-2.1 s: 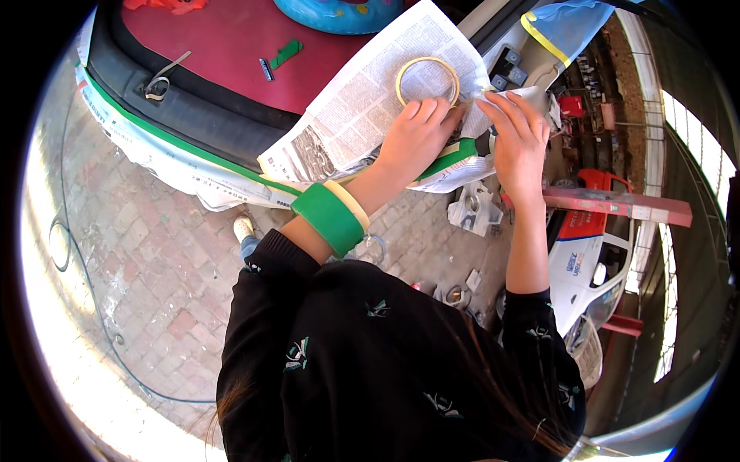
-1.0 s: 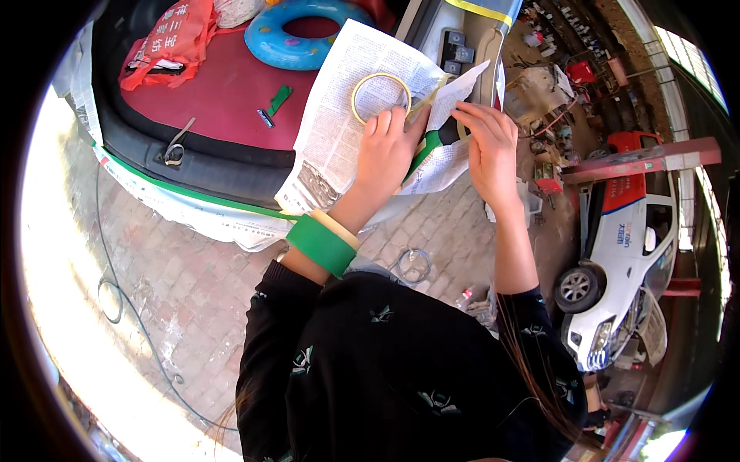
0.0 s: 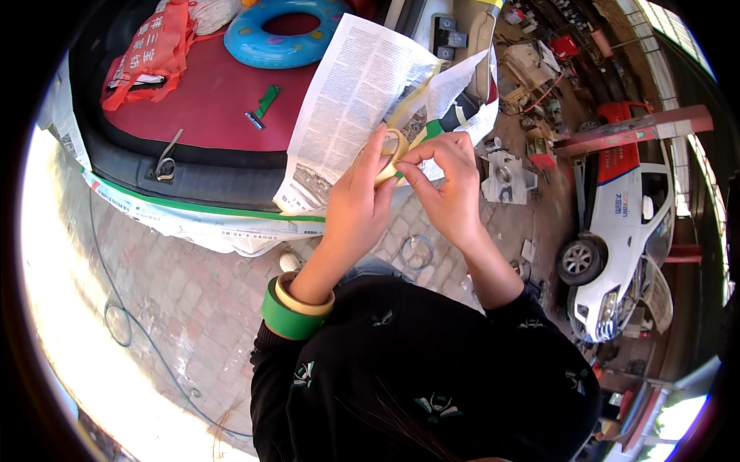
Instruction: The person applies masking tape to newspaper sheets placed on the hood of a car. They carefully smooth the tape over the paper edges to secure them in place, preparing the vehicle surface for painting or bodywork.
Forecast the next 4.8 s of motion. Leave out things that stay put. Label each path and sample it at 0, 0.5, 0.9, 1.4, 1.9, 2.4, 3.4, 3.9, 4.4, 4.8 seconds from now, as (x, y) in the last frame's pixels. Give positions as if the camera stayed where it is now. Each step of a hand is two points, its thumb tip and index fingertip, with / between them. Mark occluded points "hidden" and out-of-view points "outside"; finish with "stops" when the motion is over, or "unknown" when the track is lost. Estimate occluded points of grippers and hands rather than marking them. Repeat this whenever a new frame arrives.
roll of cream masking tape: (387, 154) (379, 131) (381, 129) (381, 136) (352, 123) (367, 102) (383, 102) (385, 113) (388, 129) (357, 130)
left hand: (392, 179)/(381, 126) (412, 135)/(417, 107) (409, 144)/(417, 115) (398, 122)/(399, 115) (385, 125)/(386, 98) (419, 129)/(418, 118) (429, 135)/(432, 123) (418, 148)/(435, 125) (416, 164)/(431, 128) (379, 160)/(391, 127)
right hand: (403, 167)/(411, 162) (452, 118)/(460, 117) (452, 110)/(460, 110) (443, 121)/(452, 115) (441, 102)/(459, 100) (428, 106)/(446, 102) (454, 109)/(469, 108) (470, 111)/(486, 105) (449, 144)/(450, 121) (639, 353)/(587, 339)

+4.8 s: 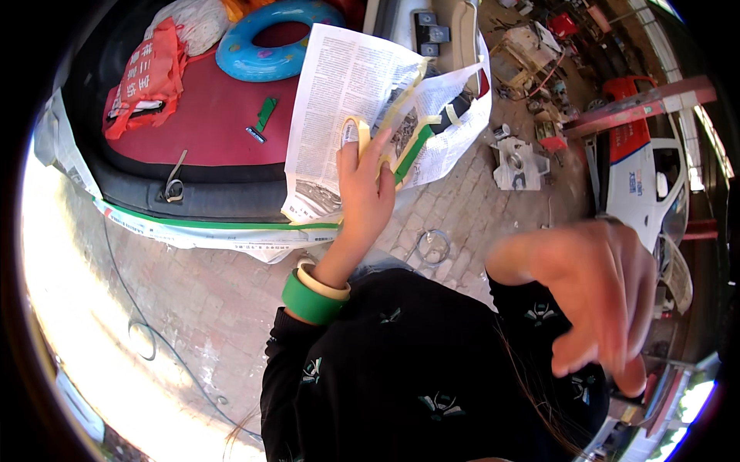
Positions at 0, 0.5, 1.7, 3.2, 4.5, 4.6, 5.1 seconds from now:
roll of cream masking tape: (355, 139) (348, 143) (307, 199) hidden hidden hidden hidden
left hand: (381, 166)/(388, 133) (368, 169)/(375, 136) (306, 212)/(295, 179) (358, 210)/(363, 201) (509, 218)/(509, 219) (514, 216)/(514, 217) (537, 164)/(537, 167)
right hand: (640, 376)/(586, 356) (626, 404)/(597, 399) (516, 336)/(499, 318) (396, 221)/(405, 222) (662, 224)/(660, 221) (668, 222)/(666, 220) (663, 128)/(662, 132)

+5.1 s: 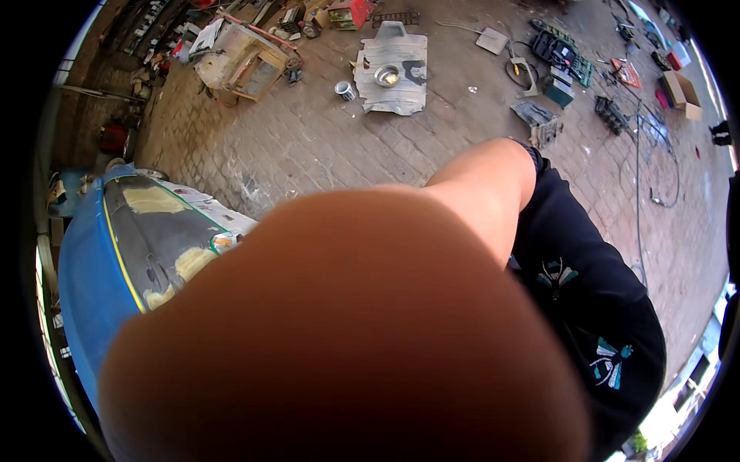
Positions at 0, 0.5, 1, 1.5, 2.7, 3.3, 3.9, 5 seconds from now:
roll of cream masking tape: hidden hidden (200, 120) (178, 103) (160, 85) (169, 61) (171, 49) (182, 84)
newspaper piece with bold headline: hidden hidden (204, 36) (204, 36) (231, 41) (218, 5) (194, 20) (165, 108)
left hand: (395, 266)/(400, 261) (278, 179)/(283, 176) (201, 118)/(201, 114) (178, 106)/(177, 101) (159, 86)/(161, 84) (168, 64)/(172, 57) (171, 54)/(174, 49) (178, 99)/(182, 96)
right hand: outside (76, 189)/(84, 171) (185, 105)/(184, 96) (176, 98)/(174, 94) (226, 29)/(231, 26) outside (199, 22)/(202, 19) (164, 122)/(165, 118)

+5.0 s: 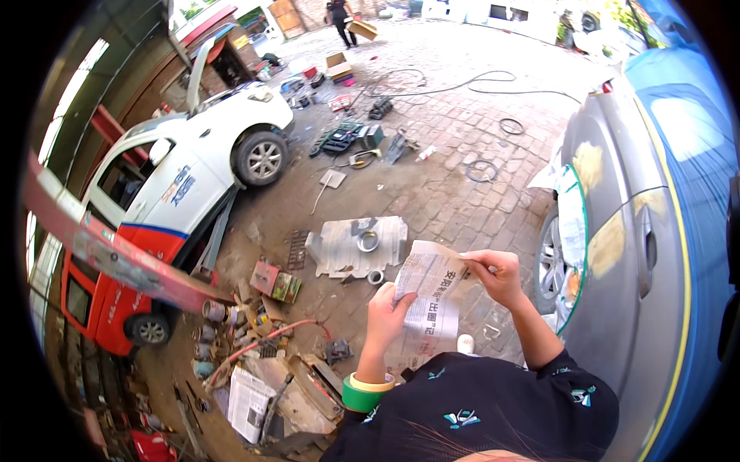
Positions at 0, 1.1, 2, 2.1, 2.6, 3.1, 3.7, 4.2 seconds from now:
roll of cream masking tape: (386, 290) (481, 124) (518, 70) (527, 68) (546, 66) (568, 64) (598, 71) hidden
newspaper piece with bold headline: (431, 295) (491, 131) (521, 72) (526, 69) (539, 66) (563, 61) (585, 69) (597, 82)
left hand: (412, 297)/(408, 291) (484, 134)/(481, 132) (517, 76)/(514, 74) (523, 73)/(521, 70) (540, 67)/(542, 67) (562, 65)/(564, 65) (592, 68)/(594, 72) (609, 77)/(605, 81)
right hand: (465, 264)/(461, 258) (520, 125)/(519, 121) (535, 73)/(540, 72) (540, 71)/(545, 71) (554, 67)/(555, 68) (573, 63)/(575, 64) (590, 65)/(588, 67) (606, 69)/(607, 72)

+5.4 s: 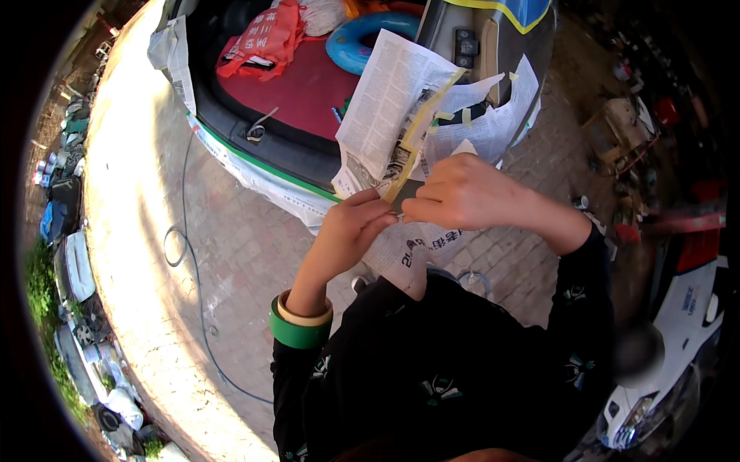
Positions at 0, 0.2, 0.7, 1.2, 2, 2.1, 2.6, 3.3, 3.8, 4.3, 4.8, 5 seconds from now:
roll of cream masking tape: hidden hidden hidden hidden (347, 20) (377, 31) (423, 76) (426, 72) (426, 76) (422, 58) (393, 97) (399, 102)
newspaper piece with bold headline: (422, 240) (414, 232) (409, 186) (408, 141) (470, 153) (463, 131) (464, 123) (470, 117) (469, 119) (455, 110) (452, 105) (466, 111)
long narrow newspaper strip: hidden hidden (358, 217) (291, 111) (309, 126) stops
left hand: (393, 220)/(391, 215) (385, 207)/(381, 201) (338, 204)/(334, 198) (290, 91)/(286, 98) (367, 42)/(380, 34) (394, 58)/(412, 58) (455, 123)/(466, 103) (460, 123)/(471, 96) (459, 121)/(472, 100) (449, 101)/(463, 81) (411, 125)/(436, 114) (419, 131)/(437, 122)
right hand: (418, 222)/(426, 207) (422, 204)/(430, 187) (425, 166)/(429, 151) (443, 138)/(457, 133) (514, 143)/(517, 150) (502, 119)/(506, 126) (485, 109)/(505, 104) (493, 127)/(510, 120) (493, 131)/(503, 124) (466, 140)/(474, 124) (476, 138)/(486, 123) (490, 129)/(511, 120)

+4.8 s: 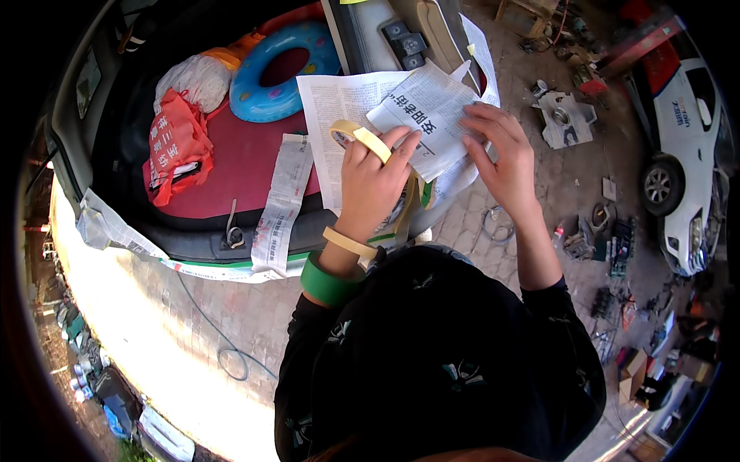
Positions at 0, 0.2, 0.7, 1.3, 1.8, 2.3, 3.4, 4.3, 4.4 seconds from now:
roll of cream masking tape: (360, 142) (369, 144) (370, 131) (354, 114) (365, 113) (349, 131) (374, 125) (378, 119) (378, 119)
newspaper piece with bold headline: (425, 115) (442, 113) (447, 106) (417, 86) (432, 85) (451, 93) stops
left hand: (395, 159)/(416, 136) (407, 159)/(421, 142) (409, 144)/(423, 131) (377, 132)/(401, 104) (400, 133)/(415, 104) (391, 142)/(404, 108) (418, 139)/(428, 124) (436, 147)/(431, 135) (433, 146)/(430, 135)
right hand: (469, 136)/(472, 117) (476, 118)/(491, 97) (481, 117)/(487, 93) (443, 103)/(450, 83) (462, 107)/(479, 84) (454, 157)/(454, 135) (454, 152)/(455, 144) (436, 103)/(428, 81) (436, 103)/(428, 81)

